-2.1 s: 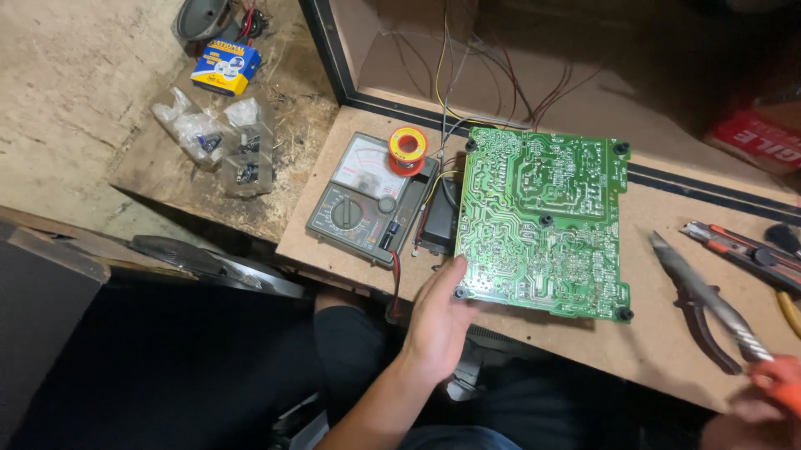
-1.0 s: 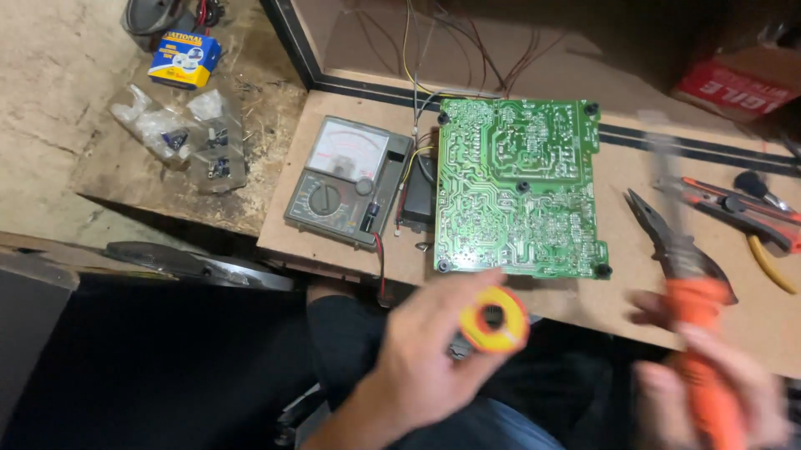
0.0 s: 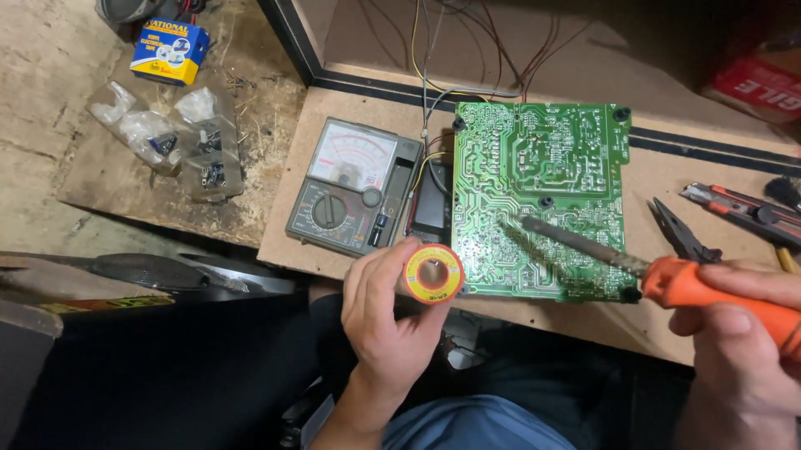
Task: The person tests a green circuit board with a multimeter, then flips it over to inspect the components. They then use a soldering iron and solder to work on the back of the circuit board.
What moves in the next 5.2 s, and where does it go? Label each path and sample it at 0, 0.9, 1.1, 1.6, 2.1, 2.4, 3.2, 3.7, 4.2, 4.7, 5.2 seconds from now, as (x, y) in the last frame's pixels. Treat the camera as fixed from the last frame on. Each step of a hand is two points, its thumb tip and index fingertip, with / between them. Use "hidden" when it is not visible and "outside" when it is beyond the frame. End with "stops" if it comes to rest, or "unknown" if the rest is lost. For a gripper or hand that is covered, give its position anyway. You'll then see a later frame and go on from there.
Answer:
orange solder spool with yellow label: (432, 274) (436, 266) (438, 266) (443, 264) (440, 266) (442, 263) (447, 262) (441, 266) (439, 265) (438, 266) (455, 260)
soldering iron with orange handle: (667, 280) (641, 283) (640, 280) (638, 279) (649, 281) (641, 281) (635, 280) (647, 282) (643, 287) stops
left hand: (457, 274)/(412, 248) (455, 266)/(418, 239) (456, 266)/(419, 239) (459, 264)/(424, 238) (459, 266)/(420, 239) (459, 263)/(423, 237) (463, 262)/(428, 237) (462, 264)/(422, 240) (459, 265)/(420, 238) (458, 263)/(419, 238) (464, 257)/(435, 232)
right hand: (721, 301)/(717, 270) (685, 297)/(684, 267) (686, 294)/(686, 266) (683, 290)/(680, 260) (700, 293)/(695, 266) (685, 293)/(686, 265) (677, 291)/(681, 262) (692, 291)/(689, 266) (686, 299)/(689, 268) (691, 295)/(692, 269) (687, 301)/(689, 273)

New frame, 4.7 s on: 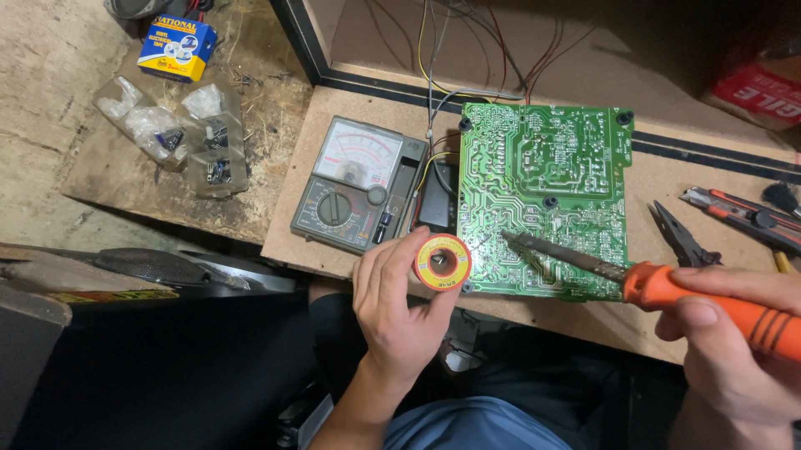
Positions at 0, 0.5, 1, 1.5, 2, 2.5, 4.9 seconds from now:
orange solder spool with yellow label: (442, 262) (458, 257) (463, 254) (438, 265) (459, 311) (493, 333) (413, 168)
soldering iron with orange handle: (645, 285) (644, 289) (642, 291) (672, 300) (673, 343) (674, 390) hidden
left hand: (461, 260)/(424, 235) (467, 255)/(439, 229) (475, 252)/(445, 227) (465, 269)/(420, 238) (482, 328)/(453, 278) (521, 349)/(487, 299) (429, 179)/(388, 147)
right hand: (690, 295)/(690, 270) (685, 300)/(687, 273) (682, 306)/(686, 279) (732, 319)/(723, 290) unknown

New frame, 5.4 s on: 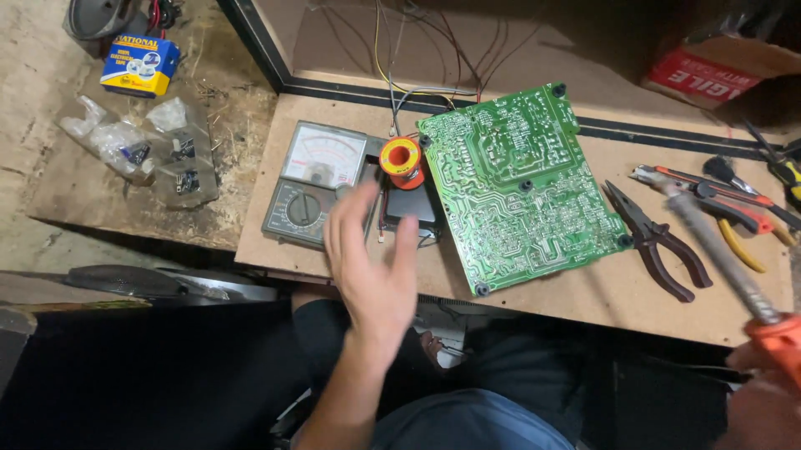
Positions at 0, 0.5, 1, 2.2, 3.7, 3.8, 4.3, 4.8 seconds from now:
soldering iron with orange handle: (776, 331) (623, 335) (602, 333) (591, 339) (601, 333) (601, 333) (615, 336) (608, 333)
left hand: (411, 222)/(380, 192) (481, 249)/(488, 227) (481, 250)/(489, 229) (484, 251)/(488, 229) (464, 246)/(470, 227) (464, 247)/(473, 226) stops
right hand: (748, 332)/(759, 368) (639, 379)/(649, 335) (616, 367)/(624, 337) (601, 373)/(590, 348) (613, 378)/(608, 341) (611, 375)/(607, 339) (626, 383)/(624, 343) (619, 381)/(620, 340)

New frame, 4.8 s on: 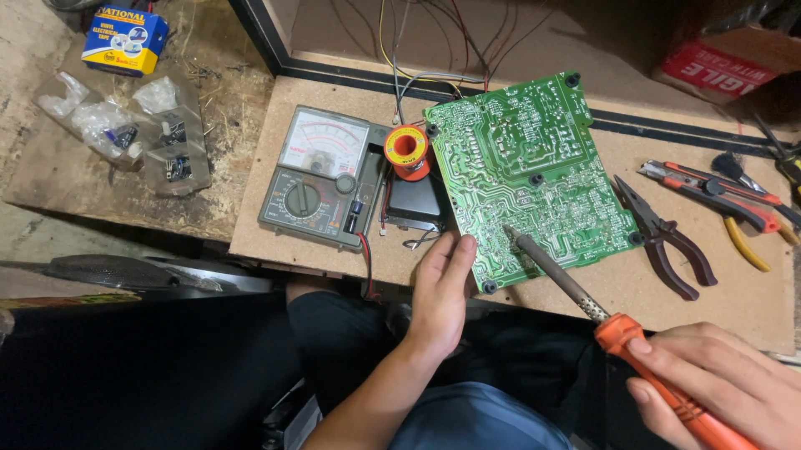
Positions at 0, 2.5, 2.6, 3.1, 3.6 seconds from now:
soldering iron with orange handle: (618, 334) (762, 239) (716, 240) (662, 242) (660, 247)
left hand: (470, 240)/(481, 224) (469, 245)/(471, 268) (471, 245)/(475, 267) (475, 243)/(489, 245) (474, 243)/(488, 244)
right hand: (628, 384)/(630, 342) (780, 263)/(760, 261) (749, 241)/(736, 231) (703, 249)/(703, 226) (696, 253)/(701, 229)

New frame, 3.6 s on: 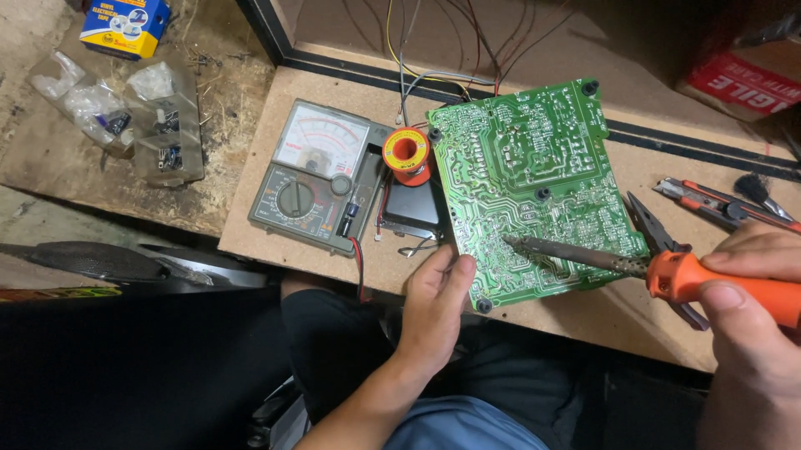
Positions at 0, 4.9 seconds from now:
green circuit board: (538, 195) (525, 180)
red and black multimeter test leads: (359, 267) (369, 289)
left hand: (470, 259)/(485, 259) (386, 335)/(413, 354)
right hand: (712, 287)/(719, 260) (521, 439)/(530, 349)

